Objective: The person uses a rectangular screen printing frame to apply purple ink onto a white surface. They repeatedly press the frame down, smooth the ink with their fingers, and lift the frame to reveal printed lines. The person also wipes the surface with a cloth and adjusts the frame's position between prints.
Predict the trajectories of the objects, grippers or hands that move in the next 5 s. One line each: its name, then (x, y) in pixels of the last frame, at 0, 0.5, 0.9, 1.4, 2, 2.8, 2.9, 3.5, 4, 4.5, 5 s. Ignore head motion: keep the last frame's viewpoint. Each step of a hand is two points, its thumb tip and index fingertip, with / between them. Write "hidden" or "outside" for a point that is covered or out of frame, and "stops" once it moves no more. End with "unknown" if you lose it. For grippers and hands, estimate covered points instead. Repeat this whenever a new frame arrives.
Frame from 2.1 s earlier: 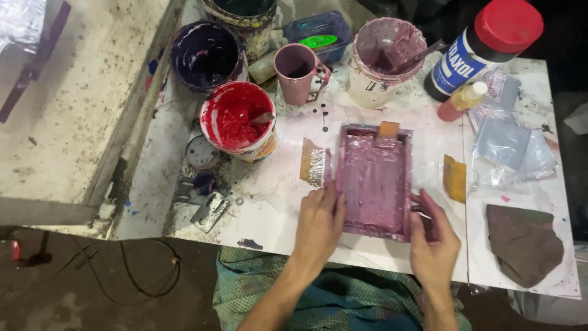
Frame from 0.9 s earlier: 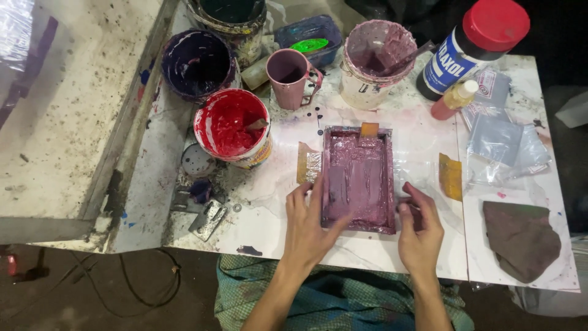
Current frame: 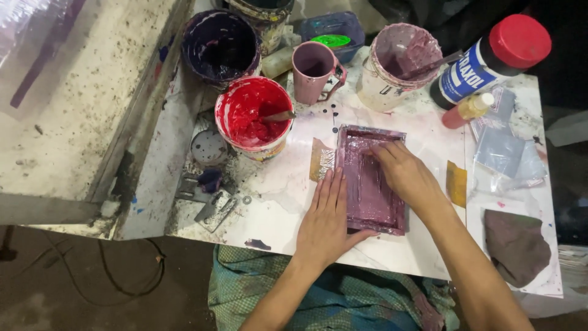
small orange squeegee: (369, 152) (369, 157) (365, 195) (369, 209) (380, 210) (374, 155) (371, 165) (374, 173) (375, 166) (372, 155) (389, 164)
right hand: (379, 159)/(371, 153) (379, 165)/(370, 160) (380, 193)/(369, 188) (378, 210)/(367, 203) (385, 209)/(376, 205) (379, 159)/(375, 157) (375, 171)/(369, 170) (375, 175)/(371, 176) (377, 170)/(371, 169) (368, 157)/(365, 155) (387, 165)/(384, 159)

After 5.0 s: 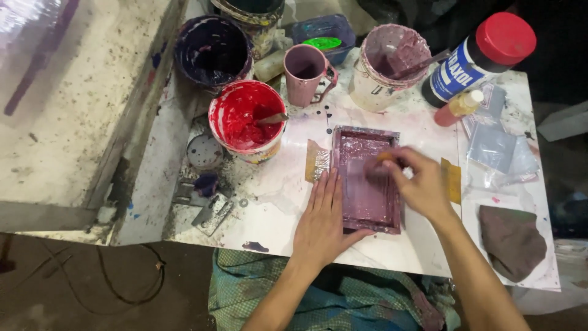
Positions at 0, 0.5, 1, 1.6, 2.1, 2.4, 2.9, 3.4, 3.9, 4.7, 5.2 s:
small orange squeegee: (379, 162) (381, 156) (380, 157) (366, 163) (368, 176) (375, 182) (382, 194) (383, 152) (387, 152) (415, 126) (415, 126)
left hand: (375, 237)/(340, 179) (376, 236)/(341, 179) (375, 237)/(341, 179) (375, 237)/(341, 178) (374, 236)/(340, 179) (375, 238)/(341, 180) (376, 237)/(341, 179) (375, 237)/(341, 179) (376, 237)/(341, 179) (348, 200)/(328, 181) (341, 200)/(332, 182)
right hand: (381, 164)/(377, 158) (382, 159)/(385, 152) (384, 162)/(384, 156) (376, 175)/(366, 168) (374, 185)/(366, 180) (381, 187)/(376, 182) (384, 200)/(381, 192) (387, 152)/(387, 146) (388, 155)/(387, 148) (446, 142)/(436, 117) (444, 141)/(424, 118)

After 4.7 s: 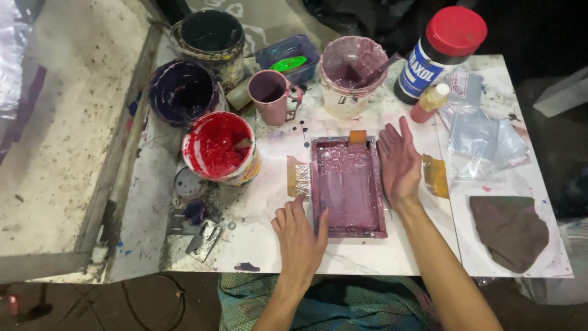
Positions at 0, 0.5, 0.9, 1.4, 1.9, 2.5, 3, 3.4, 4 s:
ink-stained screen printing frame: (347, 187) (348, 186) (330, 179) (352, 184) (433, 209) (413, 197) (382, 188) stops
left hand: (326, 211)/(305, 195) (322, 212)/(312, 195) (301, 204)/(293, 190) (322, 206)/(317, 195) (371, 216)/(369, 201) (304, 205)/(301, 176) (296, 203)/(295, 175) stops
right hand: (411, 142)/(403, 118) (411, 140)/(393, 119) (425, 140)/(400, 118) (428, 214)/(412, 188) (477, 250)/(480, 241) (454, 235)/(458, 224) (423, 218)/(423, 204) (415, 220)/(423, 204) (414, 219)/(422, 203)

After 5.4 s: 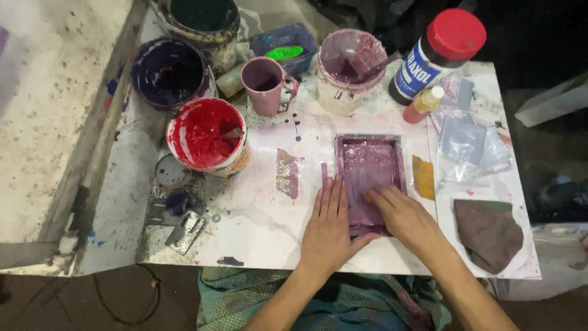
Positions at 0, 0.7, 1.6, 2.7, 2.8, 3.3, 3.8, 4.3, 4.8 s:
small orange squeegee: (366, 196) (376, 212) (371, 163) (383, 181) (374, 164) (367, 164) (377, 193) (380, 208) (376, 215)
right hand: (382, 212)/(368, 193) (381, 212)/(377, 212) (374, 169)/(370, 165) (383, 186)/(377, 182) (377, 170)/(372, 165) (373, 169)/(369, 165) (381, 196)/(377, 194) (382, 208)/(377, 204) (378, 212)/(372, 208)

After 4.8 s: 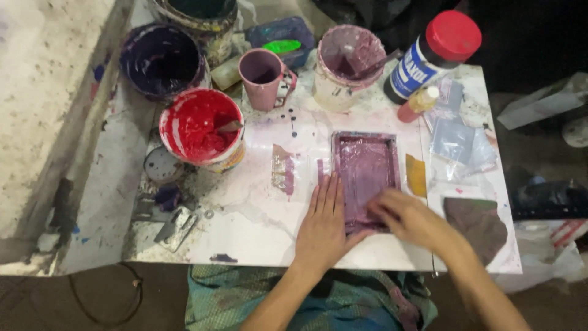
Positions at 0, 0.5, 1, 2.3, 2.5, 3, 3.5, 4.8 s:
small orange squeegee: (371, 211) (365, 213) (372, 205) (372, 195) (364, 165) (383, 157) (387, 179) (393, 160)
right hand: (373, 208)/(368, 204) (370, 210)/(365, 208) (375, 206)/(371, 204) (377, 200)/(371, 198) (366, 173)/(360, 162) (377, 165)/(370, 157) (382, 185)/(374, 180) (390, 157)/(388, 150)

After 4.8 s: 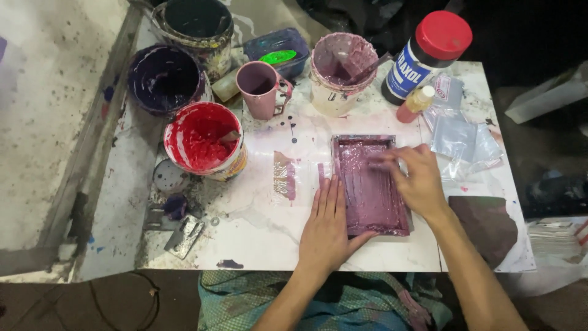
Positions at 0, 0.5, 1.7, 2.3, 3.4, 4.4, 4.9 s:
ink-stained screen printing frame: (370, 185) (371, 187) (404, 193) (416, 199) (390, 186) stops
small orange squeegee: (380, 162) (375, 142) (421, 149) (421, 149) (421, 149) (385, 152) (391, 193)
left hand: (378, 234)/(339, 182) (379, 235)/(341, 182) (277, 194)/(276, 169) (274, 194)/(272, 171) (274, 194)/(271, 171) (390, 231)/(363, 196) (397, 237)/(361, 199)
right hand: (387, 160)/(385, 153) (376, 144)/(371, 123) (392, 240)/(450, 197) (392, 247)/(454, 205) (363, 235)/(416, 191) (401, 170)/(389, 156) (408, 210)/(399, 197)

